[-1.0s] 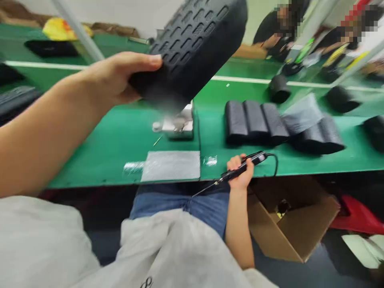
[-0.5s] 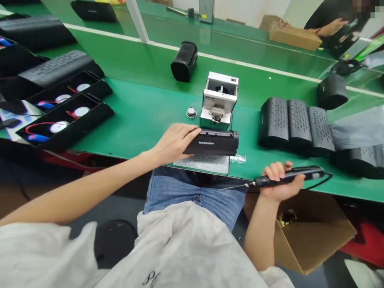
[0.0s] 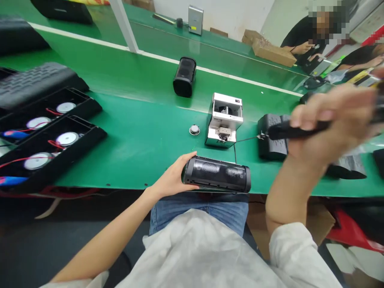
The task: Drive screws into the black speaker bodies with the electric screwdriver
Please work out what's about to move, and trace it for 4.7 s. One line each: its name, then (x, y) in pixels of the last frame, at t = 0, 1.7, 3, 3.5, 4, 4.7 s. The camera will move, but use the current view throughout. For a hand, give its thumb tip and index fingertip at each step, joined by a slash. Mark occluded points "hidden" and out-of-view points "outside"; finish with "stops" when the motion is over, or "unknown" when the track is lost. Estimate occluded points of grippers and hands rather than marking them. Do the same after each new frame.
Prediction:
black electric screwdriver: (330, 124) (224, 103) (202, 116) (292, 71) (281, 68) (267, 85)
left hand: (198, 187)/(196, 154) (202, 192)/(195, 151) (204, 203)/(202, 158) (201, 188)/(196, 153) stops
right hand: (369, 103)/(359, 104) (205, 63)/(209, 55) (169, 125)/(189, 119) (262, 69)/(289, 52) (250, 75)/(265, 69) (247, 86)/(258, 73)

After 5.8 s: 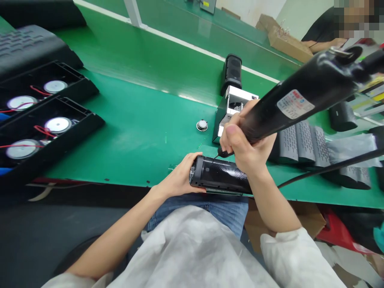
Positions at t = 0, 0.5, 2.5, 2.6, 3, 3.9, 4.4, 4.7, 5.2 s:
black speaker body: (223, 175) (225, 175) hidden (209, 170) (221, 176) stops
black electric screwdriver: (288, 104) outside (309, 127) (317, 127) outside (363, 50) outside outside outside
right hand: (225, 123)/(237, 121) (354, 56)/(377, 61) (288, 123)/(287, 126) (293, 127)/(287, 126) (340, 99)/(357, 89) (307, 58)/(310, 67) unknown

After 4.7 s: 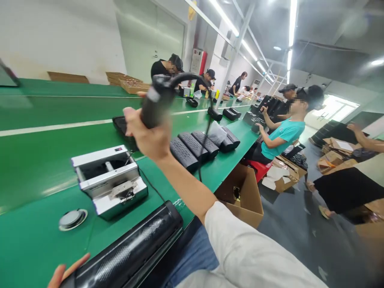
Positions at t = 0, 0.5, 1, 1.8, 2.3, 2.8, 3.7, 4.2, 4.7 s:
black speaker body: (141, 255) (141, 255) (139, 254) (139, 257) (133, 261) (128, 265) (139, 254) (136, 261) (131, 270)
black electric screwdriver: (156, 104) (119, 125) (109, 123) (151, 156) (179, 160) (169, 161) (101, 134) outside hidden
right hand: (103, 95)/(129, 95) (72, 136)/(112, 128) (55, 147)/(101, 133) (130, 158)/(142, 146) (146, 182)/(165, 171) (140, 185)/(158, 167) (60, 159)/(97, 141) unknown

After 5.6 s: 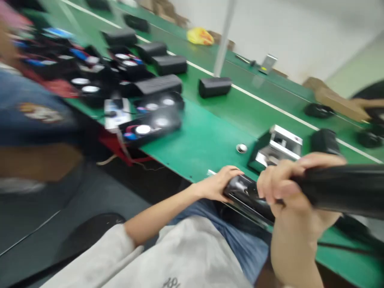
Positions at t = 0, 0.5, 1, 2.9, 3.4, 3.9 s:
black speaker body: (251, 198) (256, 194) (257, 193) hidden hidden (245, 190)
black electric screwdriver: (336, 189) outside outside (275, 183) (282, 182) (289, 182)
left hand: (234, 208)/(247, 175) (235, 200)/(245, 170) (236, 200)/(245, 170) unknown
right hand: (292, 182)/(311, 175) (377, 117)/outside (356, 124)/(372, 130) (241, 173)/(261, 173) unknown

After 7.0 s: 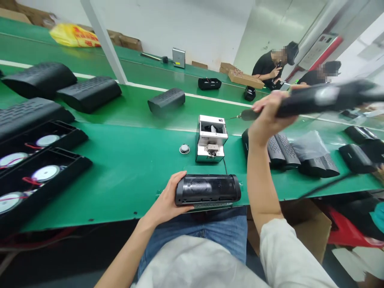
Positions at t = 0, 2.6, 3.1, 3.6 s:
black electric screwdriver: (306, 102) (264, 188) hidden hidden
left hand: (191, 204)/(186, 174) (197, 210)/(190, 175) (196, 210)/(190, 176) (196, 207)/(189, 174)
right hand: (271, 86)/(279, 88) (238, 196)/(248, 196) unknown

